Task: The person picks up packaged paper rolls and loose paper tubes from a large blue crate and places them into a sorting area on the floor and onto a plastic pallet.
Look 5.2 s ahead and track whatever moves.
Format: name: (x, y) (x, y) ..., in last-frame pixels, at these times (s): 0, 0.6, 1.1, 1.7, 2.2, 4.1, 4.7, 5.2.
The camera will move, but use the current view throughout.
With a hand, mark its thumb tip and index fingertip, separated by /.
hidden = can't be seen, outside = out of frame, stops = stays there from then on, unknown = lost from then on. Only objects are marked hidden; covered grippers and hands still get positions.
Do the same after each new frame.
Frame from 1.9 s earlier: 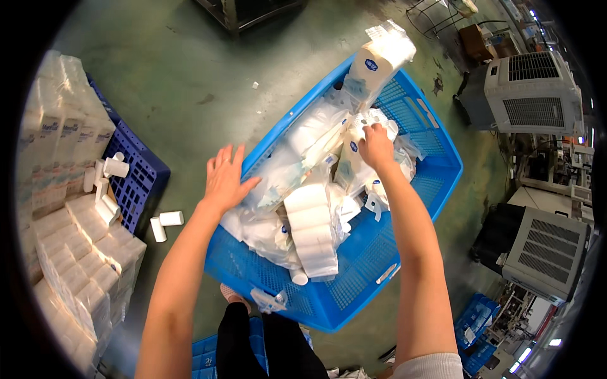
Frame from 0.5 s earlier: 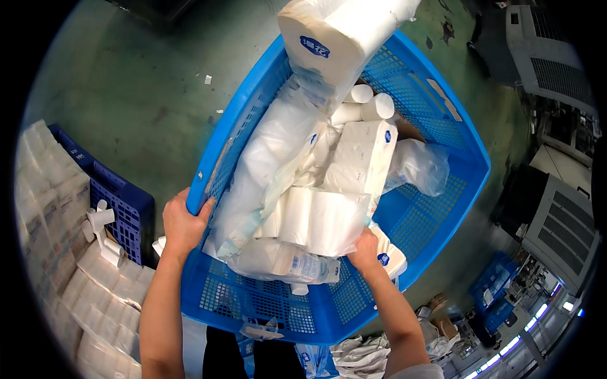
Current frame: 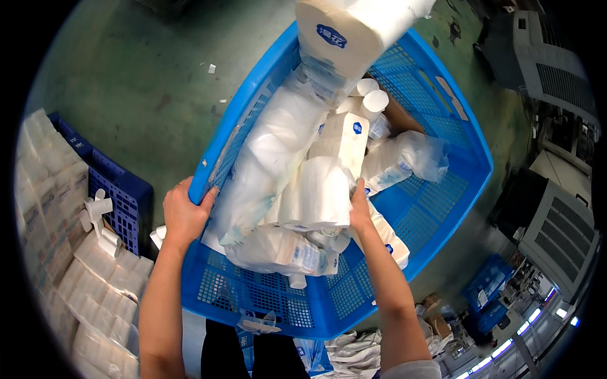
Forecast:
pack of paper rolls with blue logo: (341, 144) (365, 199) (349, 314) (312, 301) (311, 284) (318, 283) (323, 274) (318, 270)
long clear bag of paper rolls: (266, 161) (266, 161) (268, 135) (223, 232) (232, 229) (237, 227) stops
small clear pack of paper rolls: (316, 194) (321, 180) stops
left hand: (212, 190)/(202, 191) (212, 184)/(200, 178) (254, 189)/(248, 180) (193, 257)/(189, 261) (243, 212)/(260, 190) (314, 273)/(332, 275) (318, 282)/(331, 281) (304, 295)/(313, 293)
right hand: (335, 195)/(358, 177) (380, 223)/(388, 199) (362, 353)/(366, 317) (324, 331)/(340, 303) (323, 316)/(343, 286) (333, 269)/(332, 275) (324, 287)/(339, 272) (323, 289)/(330, 278)

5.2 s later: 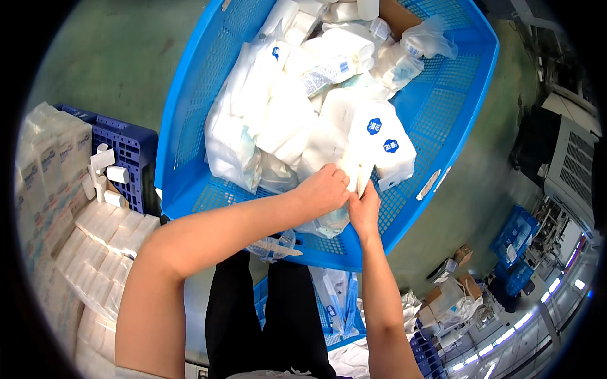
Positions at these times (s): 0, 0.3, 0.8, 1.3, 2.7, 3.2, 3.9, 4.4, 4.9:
pack of paper rolls with blue logo: (343, 147) (346, 145) (346, 141) (348, 158) (335, 138) (332, 127) (326, 150) (333, 122) (343, 161)
bunch of white paper rolls: hidden hidden hidden hidden (330, 191) (339, 196) (198, 205) (198, 210) (210, 226)
left hand: (330, 193)/(341, 189) (331, 193)/(342, 186) (333, 191)/(343, 184) (304, 178)/(308, 175) (321, 170)/(336, 181) (315, 210)/(338, 199) (183, 230)/(202, 205) (184, 235)/(201, 210) (202, 252)/(211, 221)
right hand: (353, 188)/(359, 174) (355, 190)/(356, 176) (354, 186)/(354, 175) (379, 183)/(374, 170) (328, 171)/(341, 164) (357, 221)/(371, 206) (352, 119)/(365, 99) (319, 105)/(338, 85) (355, 164)/(360, 133)

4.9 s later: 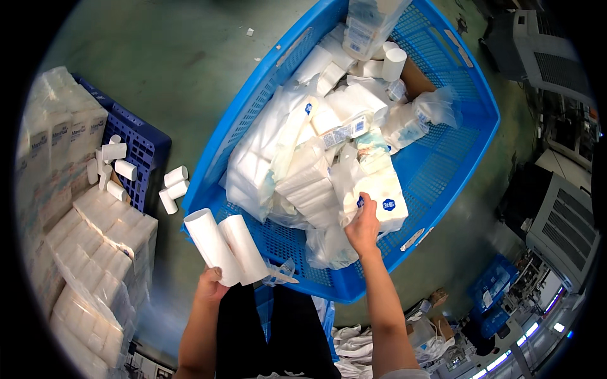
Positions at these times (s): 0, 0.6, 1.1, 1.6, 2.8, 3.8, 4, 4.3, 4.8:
pack of paper rolls with blue logo: (346, 213) (340, 236) (275, 202) (268, 218) stops
bunch of white paper rolls: (226, 248) (224, 263) (187, 264) (182, 262) (190, 197) (183, 187) (182, 174) (187, 157) (171, 211)
single white paper roll: (175, 176) (175, 176) (175, 176) (175, 176) (175, 176) (175, 176) (175, 176) (187, 138) (190, 191)
left hand: (217, 270)/(225, 243) (220, 287)/(231, 255) (183, 285)/(195, 256) (178, 275)/(187, 257) (180, 206)/(182, 200) (172, 201)/(183, 191) (170, 191)/(182, 178) (178, 171)/(181, 160) (160, 233)/(162, 214)
right hand: (354, 214)/(363, 191) (373, 248)/(400, 234) (273, 182)/(285, 157) (278, 255)/(286, 209) (197, 182)/(207, 182) (190, 183)/(198, 176) (186, 162)/(204, 149) (185, 143)/(200, 138) (179, 203)/(187, 200)

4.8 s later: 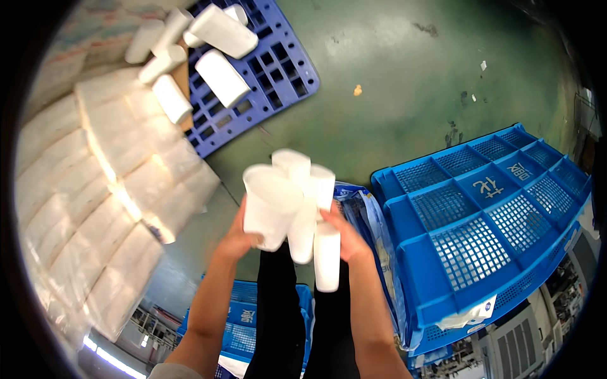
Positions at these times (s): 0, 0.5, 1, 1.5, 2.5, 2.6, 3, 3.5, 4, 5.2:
bunch of white paper rolls: (292, 208) outside outside outside outside outside outside outside hidden hidden
single white paper roll: (322, 185) (352, 360) outside outside outside outside outside hidden hidden hidden
left hand: (262, 242)/(261, 195) outside outside outside outside outside outside outside outside (389, 369)/(388, 368)
right hand: (323, 213)/(318, 199) outside outside outside outside outside outside outside (377, 378)/(376, 375) (444, 337)/(443, 336)

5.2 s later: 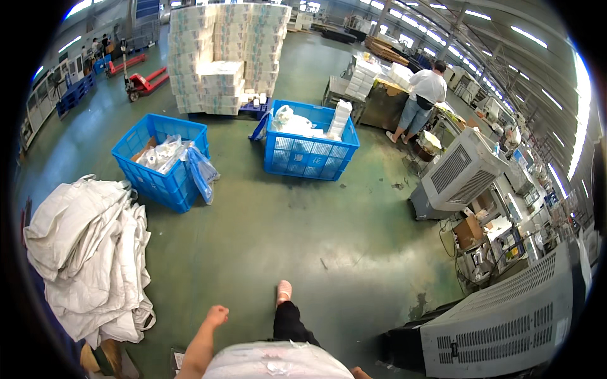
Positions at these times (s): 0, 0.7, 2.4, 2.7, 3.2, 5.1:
left hand: (227, 309)/(226, 313) (206, 238)/(204, 241) (252, 109)/(245, 106) (252, 104)/(252, 100) (260, 101)/(256, 104) (250, 104)/(250, 111)
right hand: (350, 368)/(348, 369) (299, 192)/(298, 193) (266, 107)/(269, 108) (268, 104)/(267, 101) (263, 102)/(269, 103) (266, 104)/(268, 111)

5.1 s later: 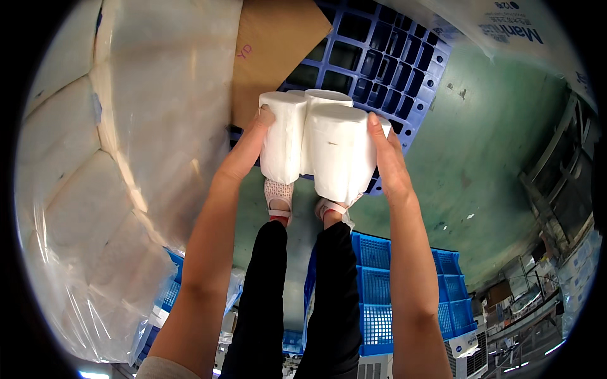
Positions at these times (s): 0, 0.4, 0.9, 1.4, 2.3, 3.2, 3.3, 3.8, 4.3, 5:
bunch of loose white paper rolls: (321, 142) (326, 145) (312, 259) outside outside outside outside (277, 374) (267, 369) (246, 360)
left hand: (259, 107)/(274, 107) (267, 120)/(284, 121) (231, 249)/(250, 208) outside/(251, 378) outside outside outside/(289, 378) (281, 378)/(280, 373) (271, 373)/(269, 369) (249, 363)/(248, 360)
right hand: (377, 120)/(376, 121) (374, 140)/(374, 120) (367, 309)/(397, 231) outside outside outside/(276, 377) outside/(276, 376) (269, 373)/(270, 370) (261, 369)/(261, 365) (242, 360)/(240, 357)

